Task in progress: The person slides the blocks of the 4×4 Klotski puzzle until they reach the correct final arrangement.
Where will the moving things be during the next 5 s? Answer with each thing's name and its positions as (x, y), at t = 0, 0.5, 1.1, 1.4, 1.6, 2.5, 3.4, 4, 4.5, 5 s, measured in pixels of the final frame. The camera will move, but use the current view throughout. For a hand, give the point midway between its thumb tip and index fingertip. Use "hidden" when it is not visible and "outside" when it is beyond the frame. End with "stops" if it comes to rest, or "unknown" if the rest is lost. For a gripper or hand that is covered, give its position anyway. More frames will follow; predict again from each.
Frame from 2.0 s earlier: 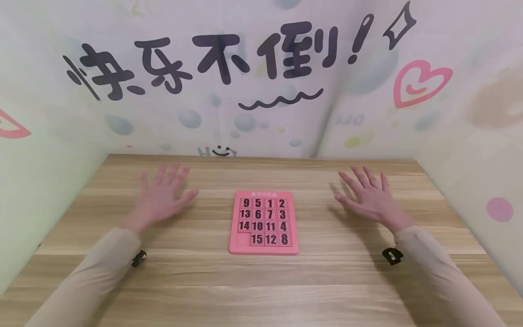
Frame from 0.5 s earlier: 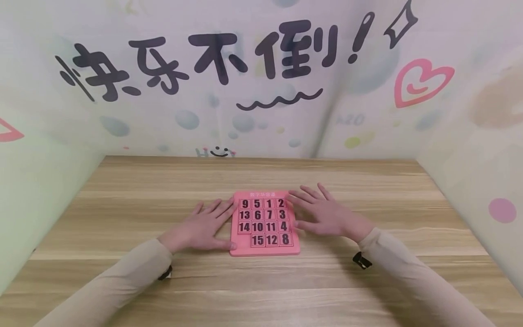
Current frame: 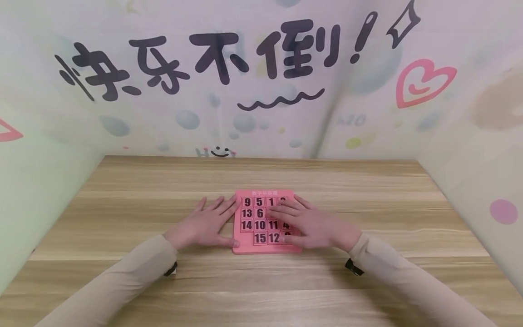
pink number 14 tile: (247, 225) (247, 225) (247, 225) (246, 227) (246, 229) (247, 236) stops
right hand: (273, 225) (258, 234) (254, 237) (255, 238) (255, 241) (257, 249) (256, 250) (256, 237) (255, 227) (252, 222)

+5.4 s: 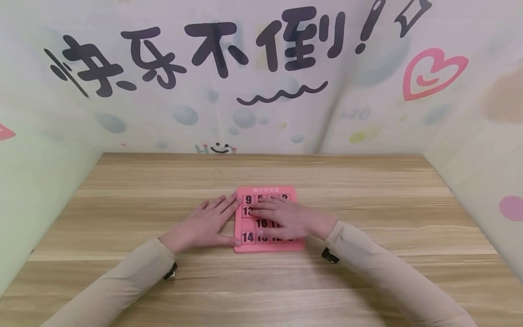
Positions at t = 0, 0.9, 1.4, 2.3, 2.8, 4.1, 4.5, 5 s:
pink number 13 tile: (248, 212) (248, 214) (248, 215) (247, 220) stops
right hand: (253, 221) (254, 224) (255, 227) (255, 233) (255, 240) (256, 222) (251, 215) (252, 210)

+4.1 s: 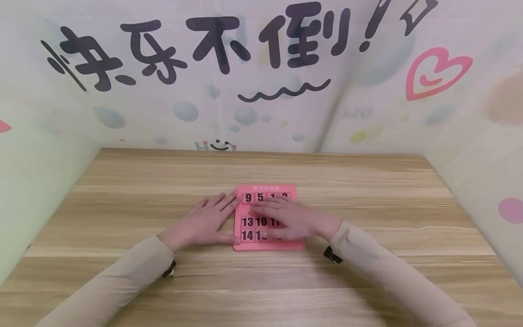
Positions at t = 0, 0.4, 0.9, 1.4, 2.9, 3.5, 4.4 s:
pink number 9 tile: (248, 197) (248, 197) (248, 197) (248, 199) hidden (248, 210) (248, 210)
right hand: (256, 220) (251, 214) stops

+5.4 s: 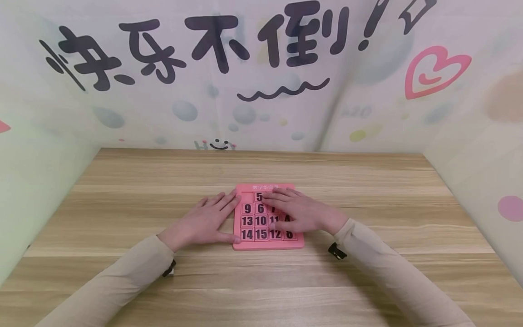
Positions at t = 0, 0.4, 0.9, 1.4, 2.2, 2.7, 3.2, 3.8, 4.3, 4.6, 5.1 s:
pink number 5 tile: (259, 197) (258, 197) (257, 197) (255, 197) (250, 197) stops

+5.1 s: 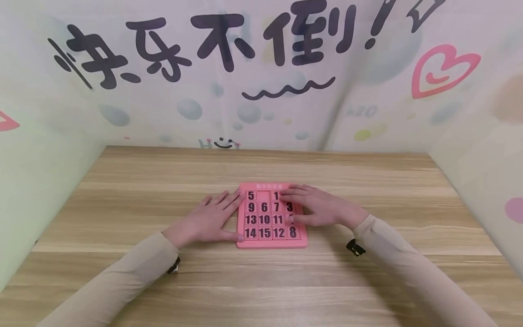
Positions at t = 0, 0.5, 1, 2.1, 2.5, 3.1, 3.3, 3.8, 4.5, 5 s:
pink number 1 tile: (276, 195) (275, 195) (273, 195) (269, 195) (267, 195) stops

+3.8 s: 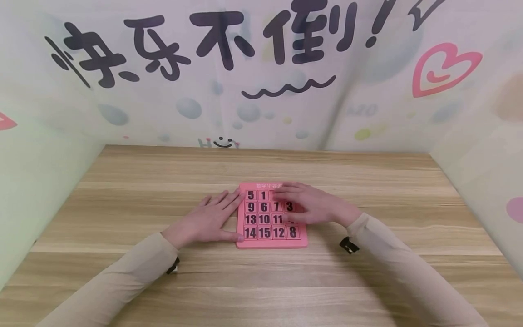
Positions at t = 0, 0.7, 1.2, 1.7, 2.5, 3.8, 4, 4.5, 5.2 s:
pink number 2 tile: hidden (289, 196) (289, 196) (288, 195) hidden hidden (281, 195) (276, 195) (276, 195)
right hand: (277, 206) (288, 204) (296, 206) (297, 207) unknown

